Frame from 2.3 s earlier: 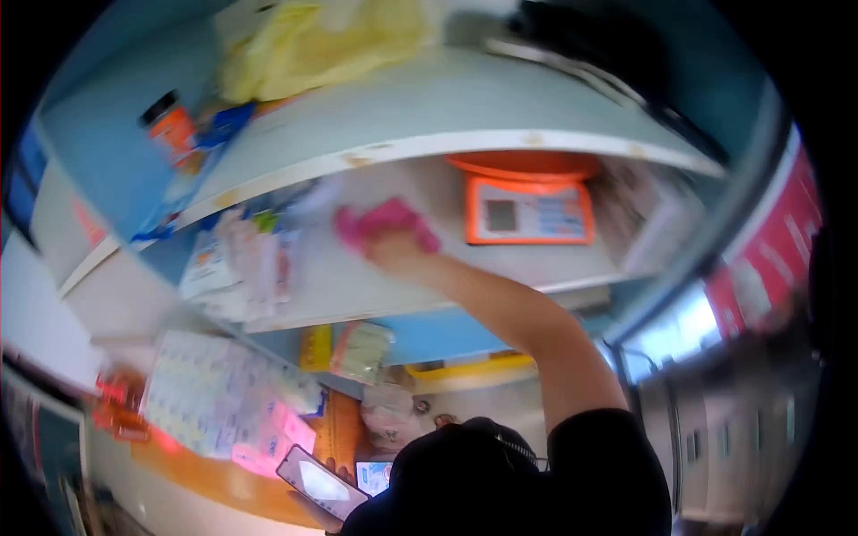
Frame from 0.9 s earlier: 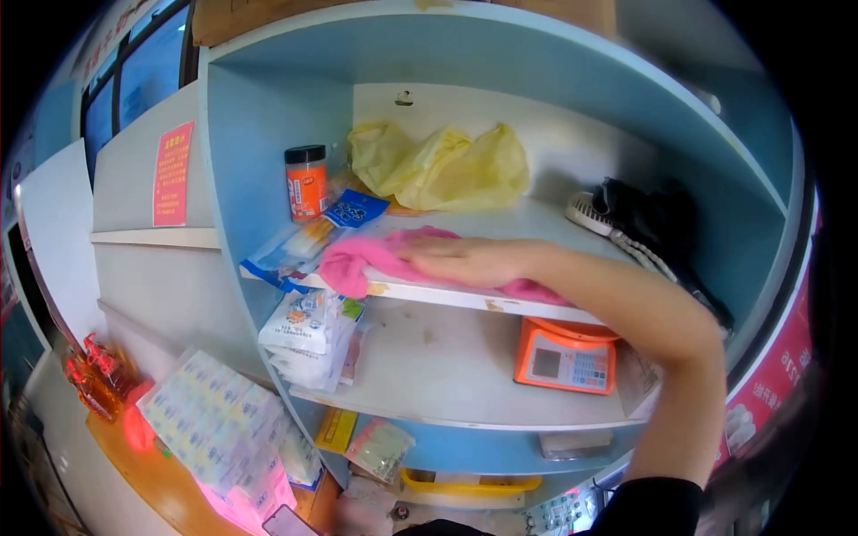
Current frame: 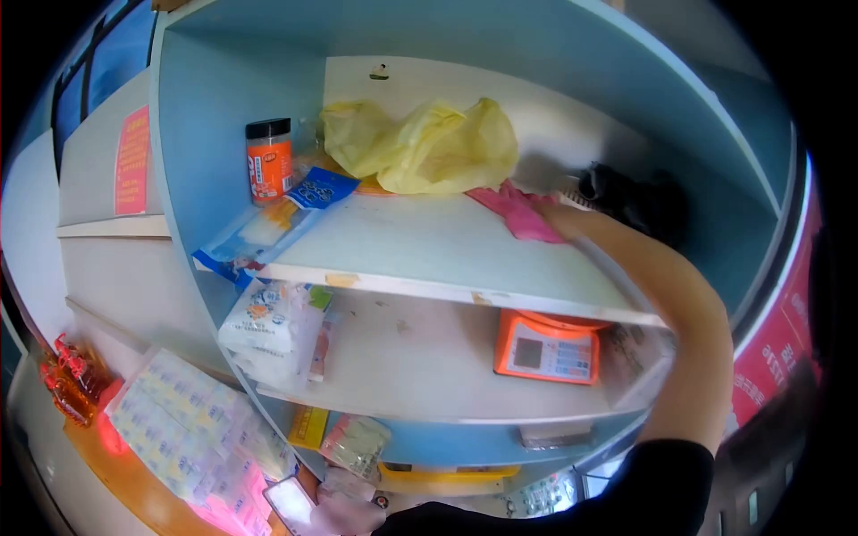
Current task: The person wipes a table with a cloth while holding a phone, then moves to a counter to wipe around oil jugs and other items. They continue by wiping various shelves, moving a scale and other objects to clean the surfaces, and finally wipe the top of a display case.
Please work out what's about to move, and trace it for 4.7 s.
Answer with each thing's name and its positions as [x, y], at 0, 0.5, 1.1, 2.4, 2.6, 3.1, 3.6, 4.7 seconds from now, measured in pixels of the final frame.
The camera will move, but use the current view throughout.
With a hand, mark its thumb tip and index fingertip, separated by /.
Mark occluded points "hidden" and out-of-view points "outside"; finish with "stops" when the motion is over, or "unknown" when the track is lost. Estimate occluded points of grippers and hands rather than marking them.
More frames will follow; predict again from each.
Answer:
pink cloth: [520, 212] [622, 305] [565, 267] [620, 266] [618, 263] [621, 267] [619, 267] [610, 294]
smartphone in red case: [294, 507] outside [435, 515] outside outside outside outside outside
left hand: [279, 531]/[308, 502] outside/[313, 524] outside/[431, 507] outside outside outside outside outside
right hand: [536, 227]/[521, 209] [630, 338]/[661, 296] [583, 271]/[579, 265] [641, 272]/[642, 252] [641, 271]/[638, 247] [642, 274]/[640, 251] [640, 275]/[640, 251] [624, 302]/[624, 300]

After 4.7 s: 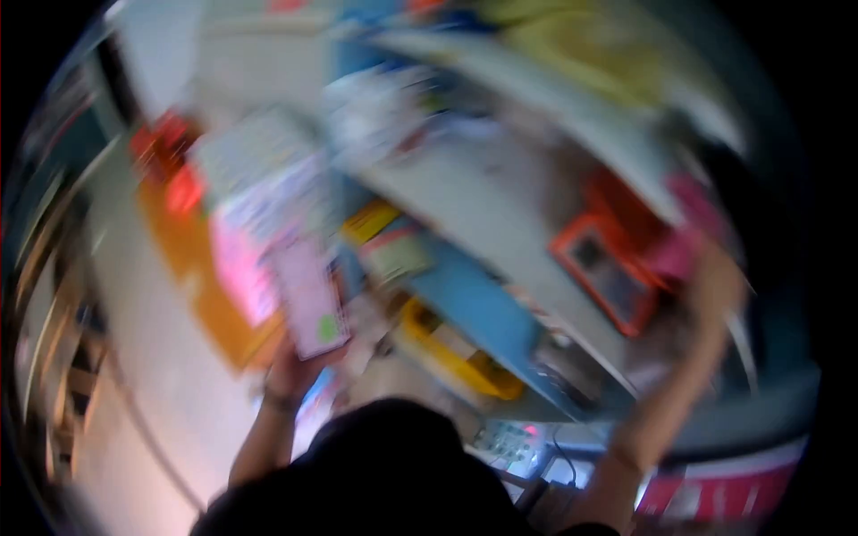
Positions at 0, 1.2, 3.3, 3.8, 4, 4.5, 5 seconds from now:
pink cloth: [686, 228] [743, 283] hidden hidden hidden hidden [787, 344]
smartphone in red case: [308, 295] [341, 300] hidden hidden hidden [419, 294] [401, 280]
left hand: [295, 326]/[327, 308] [317, 329]/[349, 306] unknown
right hand: [695, 241]/[697, 249] [736, 284]/[733, 283] unknown

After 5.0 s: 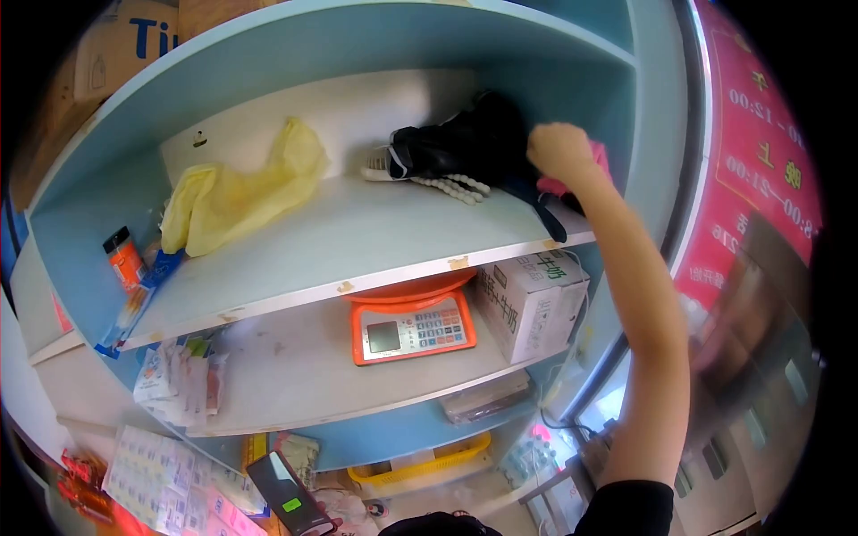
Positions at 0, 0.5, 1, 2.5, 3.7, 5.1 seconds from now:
pink cloth: [585, 167] [571, 195] [513, 174] hidden [223, 284] [606, 271]
smartphone in red case: [288, 494] [298, 504] [298, 505] [207, 528] [222, 525] [361, 449]
left hand: [316, 530]/[312, 515] [326, 535]/[333, 532] outside/[327, 528] outside/[220, 524] outside/[235, 528] [385, 490]/[361, 459]
right hand: [535, 158]/[544, 154] [517, 181]/[519, 172] [479, 110]/[487, 118] [477, 168]/[484, 156] [174, 351]/[188, 309] [594, 278]/[601, 269]

